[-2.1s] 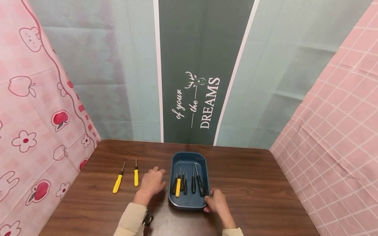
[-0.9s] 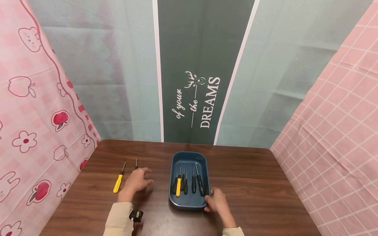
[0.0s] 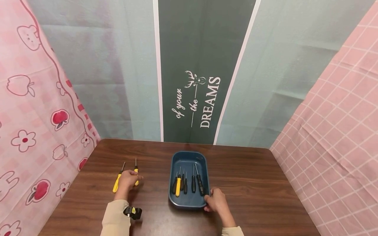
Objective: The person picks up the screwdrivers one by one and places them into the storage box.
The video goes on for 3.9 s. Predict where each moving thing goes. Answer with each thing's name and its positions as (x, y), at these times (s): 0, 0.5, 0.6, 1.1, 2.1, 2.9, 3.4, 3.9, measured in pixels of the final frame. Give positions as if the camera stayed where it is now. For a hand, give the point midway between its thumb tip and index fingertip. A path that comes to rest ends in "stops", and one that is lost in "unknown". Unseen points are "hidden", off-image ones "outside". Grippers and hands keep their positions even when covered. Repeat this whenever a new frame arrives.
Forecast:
yellow-handled screwdriver: (136, 172) (138, 172) (139, 172) (139, 172) (139, 170) (148, 172) (159, 173) (167, 173)
left hand: (140, 179) (137, 182) (137, 181) (138, 178) (141, 178) (150, 179) (160, 180) (169, 180)

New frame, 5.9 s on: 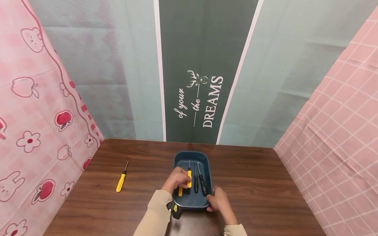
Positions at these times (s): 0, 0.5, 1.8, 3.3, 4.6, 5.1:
yellow-handled screwdriver: (190, 174) (192, 177) stops
left hand: (194, 182) (195, 185) (199, 180) (185, 180) (161, 182) (154, 182)

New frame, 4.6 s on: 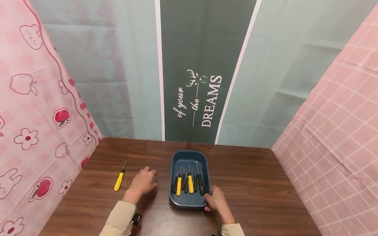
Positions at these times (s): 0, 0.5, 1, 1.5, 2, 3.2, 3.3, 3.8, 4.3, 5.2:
yellow-handled screwdriver: (120, 176) (120, 176) (120, 176) (120, 176) (120, 176) (121, 175) (121, 175) (122, 176) (131, 178) (147, 176)
left hand: (159, 181) (152, 181) (144, 182) (134, 178) (122, 178) (120, 184) (120, 185) (123, 186) (132, 188) (147, 186)

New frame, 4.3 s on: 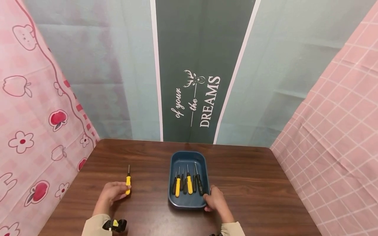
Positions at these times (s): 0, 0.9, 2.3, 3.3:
yellow-handled screwdriver: (128, 180) (144, 177) (174, 176) hidden
left hand: (130, 189) (146, 187) (177, 183) unknown

